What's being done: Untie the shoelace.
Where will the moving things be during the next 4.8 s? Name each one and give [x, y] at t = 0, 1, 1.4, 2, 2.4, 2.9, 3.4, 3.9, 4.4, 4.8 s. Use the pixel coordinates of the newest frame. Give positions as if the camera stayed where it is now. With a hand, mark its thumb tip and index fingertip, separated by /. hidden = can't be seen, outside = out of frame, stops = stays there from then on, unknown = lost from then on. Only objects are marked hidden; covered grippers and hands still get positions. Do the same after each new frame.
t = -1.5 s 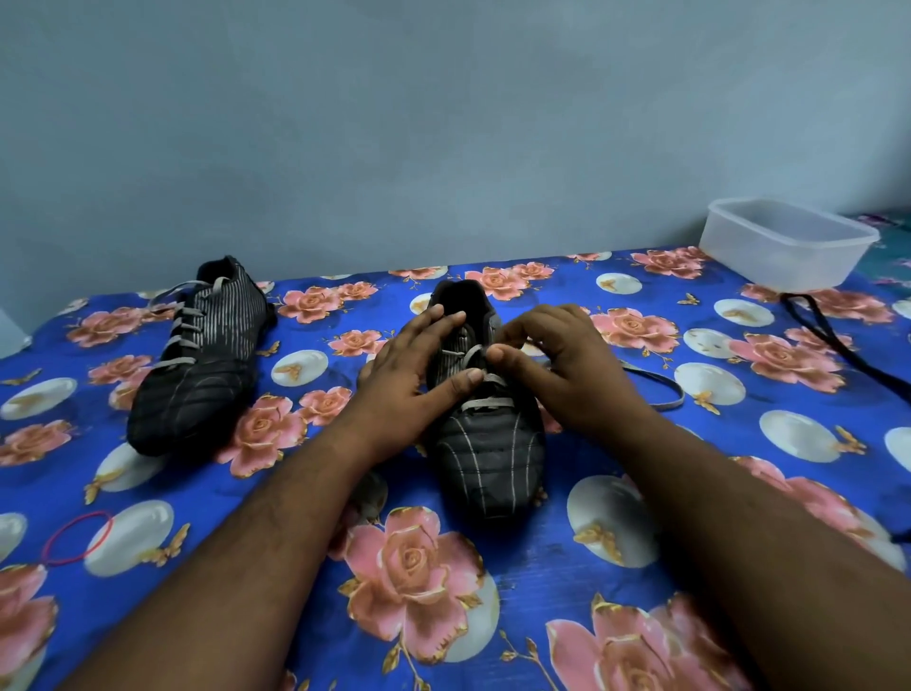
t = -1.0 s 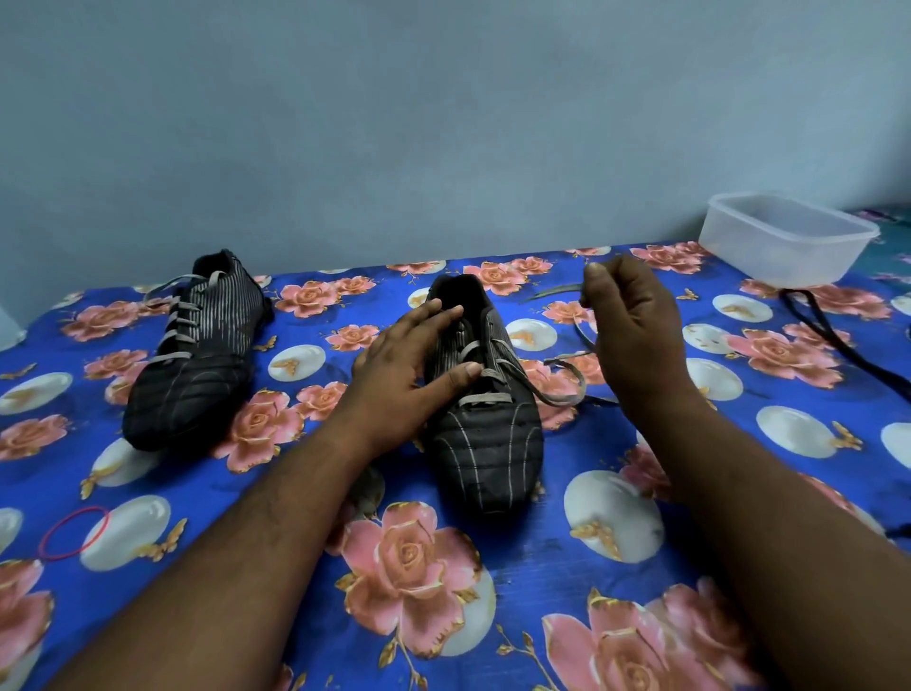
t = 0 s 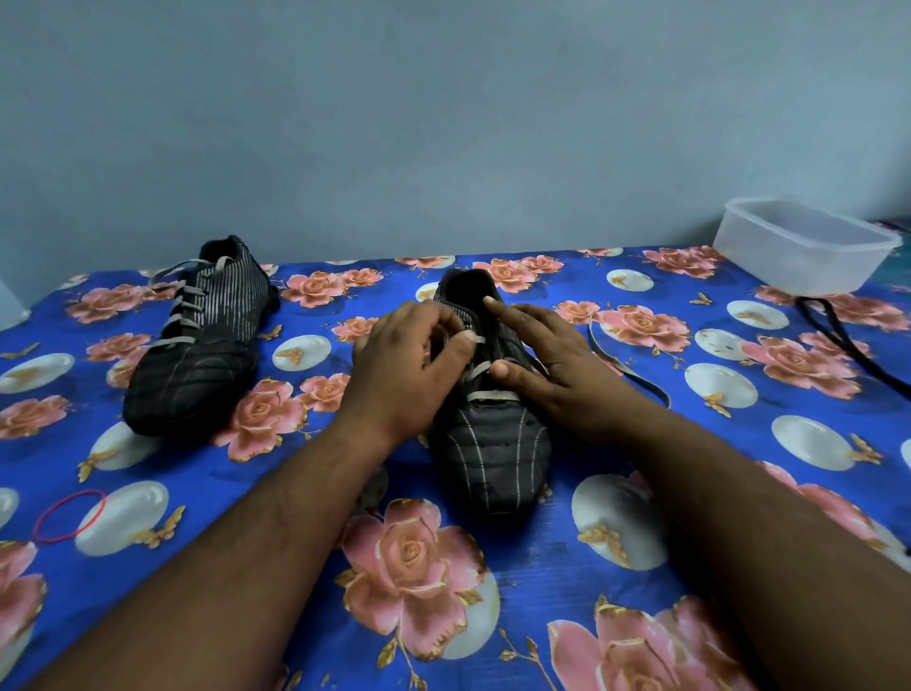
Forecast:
grey shoelace: [477, 362] [459, 356] [471, 357] [472, 353] [451, 350] [455, 355] [473, 360] [476, 360] [457, 357] [475, 362]
left hand: [467, 330]/[458, 341] [422, 332]/[406, 357] [464, 335]/[445, 352] [465, 332]/[451, 351] [408, 327]/[401, 351] [426, 337]/[411, 356] [462, 326]/[444, 343] [469, 337]/[458, 342] [416, 341]/[396, 360] [461, 333]/[444, 353]

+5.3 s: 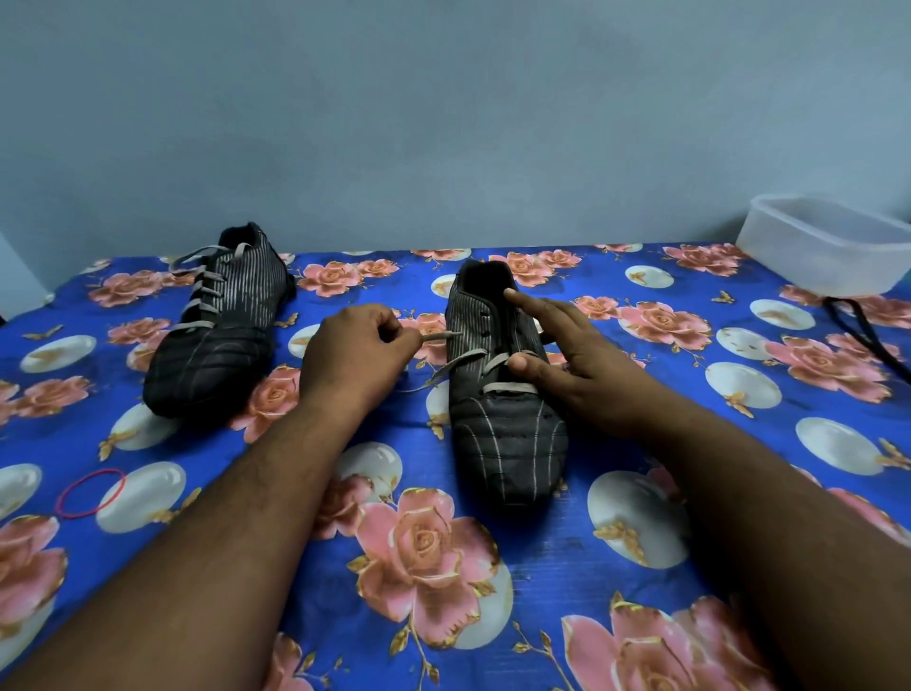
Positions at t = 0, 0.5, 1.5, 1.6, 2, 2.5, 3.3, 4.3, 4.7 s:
grey shoelace: [467, 356] [497, 366] [512, 355] [516, 351] [512, 353] [513, 351] [533, 339] [523, 329] [527, 334]
left hand: [413, 334]/[399, 347] [473, 333]/[449, 319] [498, 348]/[480, 291] stops
right hand: [511, 358]/[509, 293] [524, 367]/[519, 306] [521, 349]/[524, 362] [533, 345]/[534, 352] [520, 343]/[523, 356] [527, 338]/[528, 346] [595, 271]/[592, 289] [560, 302]/[563, 292] [557, 291]/[556, 309]

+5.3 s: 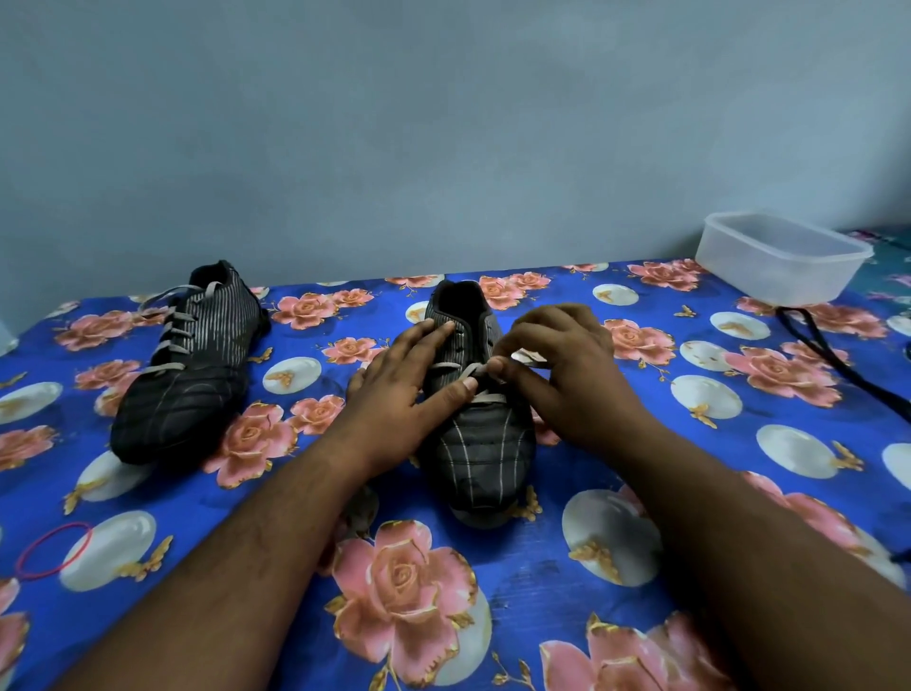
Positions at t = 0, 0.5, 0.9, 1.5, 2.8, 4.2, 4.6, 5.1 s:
grey shoelace: [481, 372] [486, 372] [528, 381] [505, 382] [459, 373] [444, 370] [468, 375] [443, 373]
left hand: [467, 379]/[453, 319] [465, 380]/[454, 320] [466, 380]/[453, 321] [476, 367]/[462, 363] [431, 366]/[410, 386] [410, 369]/[393, 392] [456, 353]/[445, 367] [402, 370]/[381, 395]
right hand: [493, 354]/[495, 357] [502, 343]/[506, 330] [546, 299]/[541, 318] [533, 339]/[530, 314] [489, 371]/[475, 324] [483, 395]/[493, 321] stops

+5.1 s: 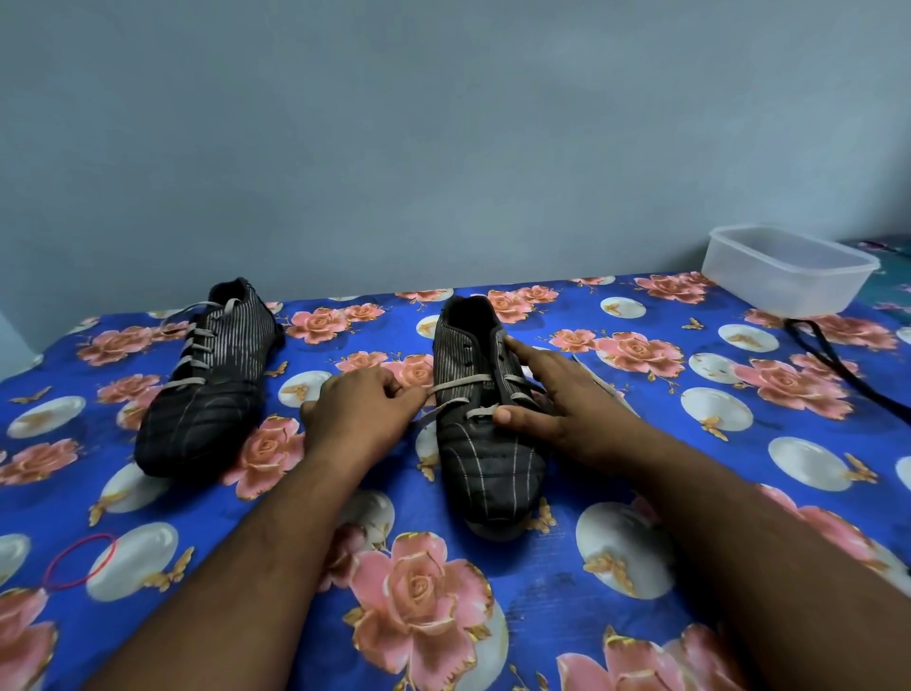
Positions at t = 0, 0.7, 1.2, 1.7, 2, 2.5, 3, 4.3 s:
grey shoelace: [455, 386] [454, 385] [477, 387] [480, 386] [476, 388] [478, 409] [474, 406] [482, 394]
left hand: [415, 383]/[394, 408] [401, 382]/[384, 407] [458, 380]/[447, 391] [462, 364]/[453, 376] [457, 383]/[443, 396] [436, 377]/[439, 339] [490, 423]/[456, 329] [492, 422]/[459, 329]
right hand: [500, 407]/[504, 335] [496, 408]/[504, 335] [494, 407]/[504, 336] [492, 409]/[503, 336] [495, 408]/[504, 337] [493, 391]/[491, 379] [487, 393]/[470, 383] [486, 380]/[494, 394]

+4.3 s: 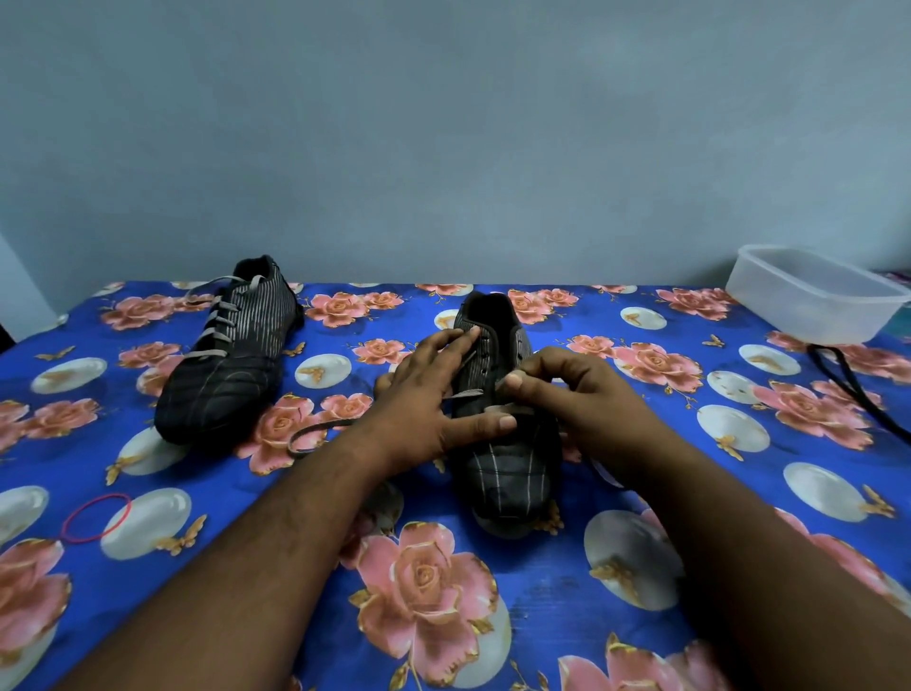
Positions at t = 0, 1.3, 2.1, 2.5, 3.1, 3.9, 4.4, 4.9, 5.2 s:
grey shoelace: [501, 392] [531, 382] [509, 391] [540, 382] [528, 388] [537, 387] [530, 403] [520, 395] [519, 395]
left hand: [511, 420]/[482, 325] [511, 419]/[481, 327] [510, 421]/[481, 327] [512, 422]/[482, 328] [512, 421]/[482, 327] [510, 423]/[481, 328] [511, 423]/[488, 332] [516, 400]/[507, 401] [517, 398]/[513, 409]
right hand: [507, 378]/[513, 392] [569, 329]/[565, 355] [517, 379]/[518, 374] [588, 343]/[592, 352] [545, 363]/[553, 369] [572, 354]/[579, 359] [540, 408]/[545, 399] [519, 364]/[522, 364] [529, 405]/[518, 364]

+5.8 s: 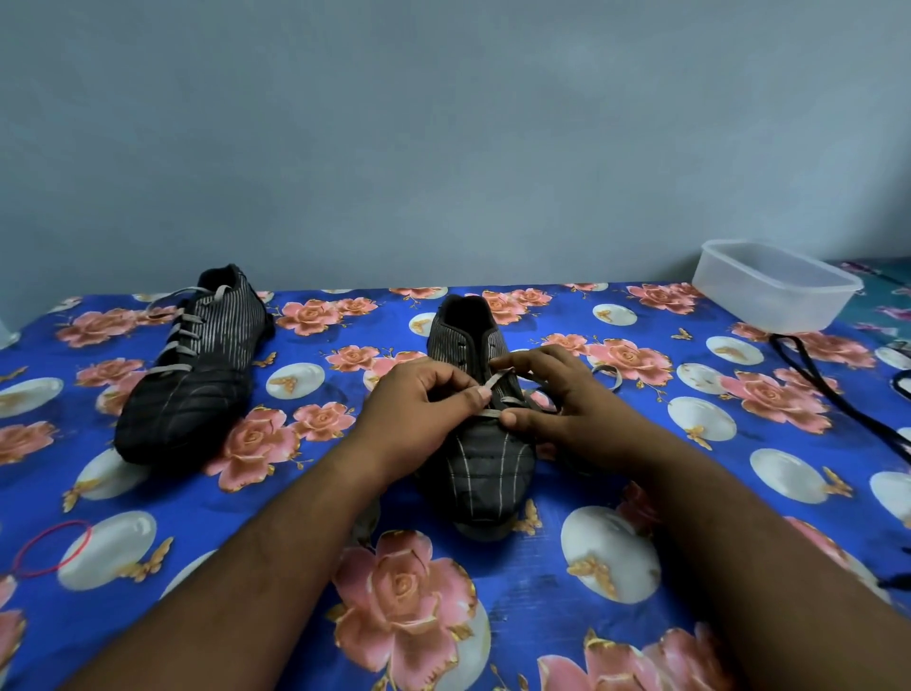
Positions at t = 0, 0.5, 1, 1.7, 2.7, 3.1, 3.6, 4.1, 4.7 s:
grey shoelace: [490, 390] [489, 390] [482, 390] [480, 393] [457, 382] [482, 395] [456, 380] [466, 388] [481, 397]
left hand: [492, 386]/[482, 400] [488, 382]/[479, 393] [465, 342]/[463, 363] [467, 361]/[457, 384] [398, 330]/[409, 357] [486, 386]/[480, 381] [398, 337]/[393, 341] [437, 355]/[431, 367] [473, 384]/[457, 388]

